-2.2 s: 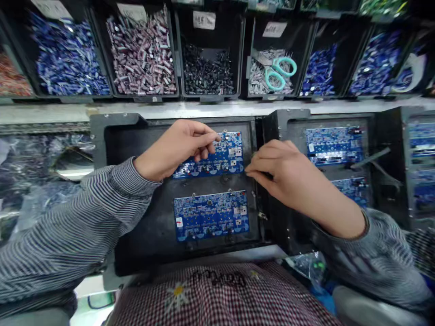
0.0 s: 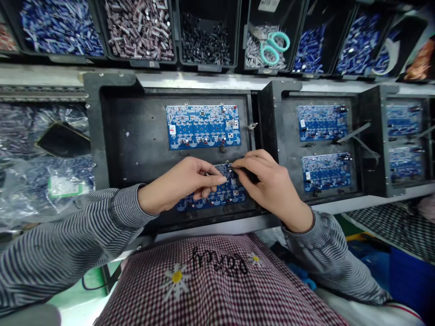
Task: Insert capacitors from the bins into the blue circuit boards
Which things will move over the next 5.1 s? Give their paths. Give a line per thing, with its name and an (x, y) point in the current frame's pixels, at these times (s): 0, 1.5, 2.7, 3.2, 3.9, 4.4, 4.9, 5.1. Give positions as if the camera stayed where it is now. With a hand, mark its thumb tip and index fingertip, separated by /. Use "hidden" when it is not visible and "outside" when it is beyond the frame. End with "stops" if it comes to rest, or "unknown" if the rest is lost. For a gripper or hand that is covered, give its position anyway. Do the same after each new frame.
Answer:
left hand: (229, 179)/(225, 186) (218, 113)/(220, 120) outside unknown
right hand: (242, 170)/(231, 168) (232, 104)/(225, 108) (209, 35)/(210, 47) (247, 93)/(237, 99) (238, 98)/(229, 109) (231, 94)/(223, 103) (231, 96)/(230, 105) (229, 97)/(226, 107)

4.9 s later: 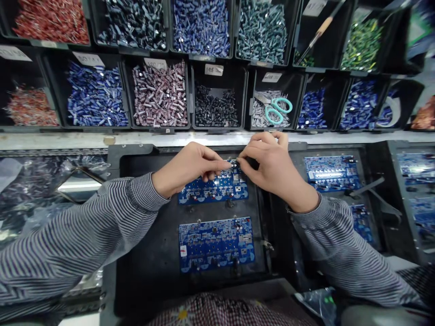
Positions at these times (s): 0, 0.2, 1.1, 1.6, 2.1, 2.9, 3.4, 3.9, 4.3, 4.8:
small black capacitor: hidden hidden hidden hidden hidden hidden hidden hidden (263, 210) (255, 242)
left hand: (234, 167)/(228, 174) (228, 166)/(233, 166) (219, 145)/(221, 149) unknown
right hand: (242, 159)/(241, 165) (241, 160)/(237, 166) (240, 173)/(238, 174) (256, 218)/(249, 214) (249, 228)/(241, 227) (249, 231)/(238, 227) (253, 227)/(244, 223) (273, 228)/(266, 223) (273, 230)/(265, 218) (262, 252)/(255, 244)

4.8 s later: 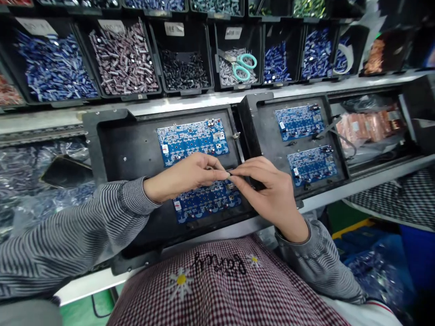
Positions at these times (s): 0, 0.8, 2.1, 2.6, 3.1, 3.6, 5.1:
left hand: (235, 177)/(226, 182) (220, 169)/(220, 176) (222, 178)/(223, 179) (219, 178)/(223, 185) (219, 183)/(220, 187) (192, 183)/(200, 181) (169, 188)/(172, 194)
right hand: (236, 180)/(230, 175) (231, 176)/(229, 178) (231, 175)/(229, 177) (237, 179)/(235, 180) (237, 179)/(232, 179) (199, 206)/(190, 205) (170, 193)/(160, 189)

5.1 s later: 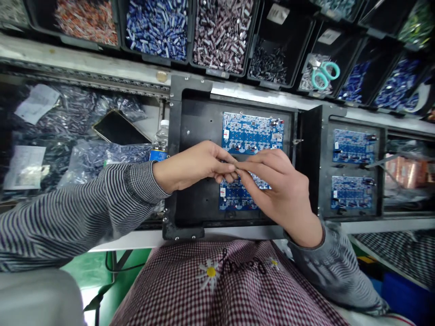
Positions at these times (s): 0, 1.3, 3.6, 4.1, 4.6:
black tray with two blue circuit boards: (238, 161) (238, 161) (256, 155) (275, 160) (342, 169)
left hand: (238, 169)/(242, 176) (231, 151)/(235, 158) unknown
right hand: (245, 174)/(236, 167) (228, 135)/(230, 142) (196, 221)/(179, 211) (200, 211)/(203, 209) (145, 248)/(136, 243)

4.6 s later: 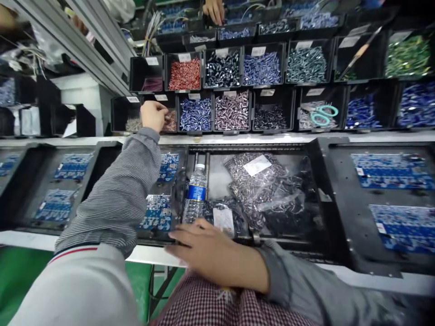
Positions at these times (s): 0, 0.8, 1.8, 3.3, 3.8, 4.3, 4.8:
black tray with two blue circuit boards: (155, 190) (222, 194) (232, 193) stops
handful of blue capacitors: hidden hidden hidden hidden (202, 119) (229, 217) (227, 224)
right hand: (189, 255)/(183, 250) (266, 195)/(267, 173) (231, 202)/(228, 206) (228, 154)/(228, 161) (285, 211)/(283, 217) (276, 207)/(270, 204) (237, 231)/(231, 227)

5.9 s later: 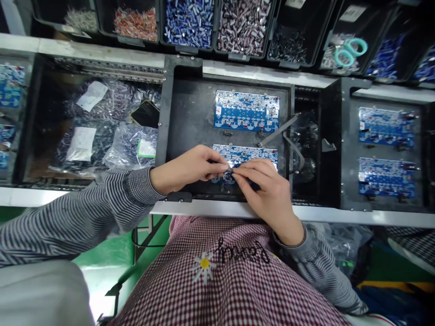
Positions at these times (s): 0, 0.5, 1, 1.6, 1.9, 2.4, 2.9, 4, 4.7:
handful of blue capacitors: (225, 168) (221, 164) (220, 164) (217, 172) (221, 172) (235, 168) (238, 170) (244, 163) (240, 163)
left hand: (232, 170)/(230, 177) (226, 163)/(225, 170) (224, 161)/(227, 167) (221, 171)/(224, 173) (227, 173)/(228, 179) (239, 169)/(241, 171) (240, 172)/(242, 174) (253, 160)/(254, 162) (244, 163)/(252, 161)
right hand: (238, 177)/(229, 173) (234, 180)/(225, 178) (238, 181)/(230, 179) (234, 180)/(225, 179) (236, 181)/(228, 175) (253, 180)/(251, 186) (254, 180)/(253, 187) (273, 180)/(267, 181) (266, 180)/(261, 176)

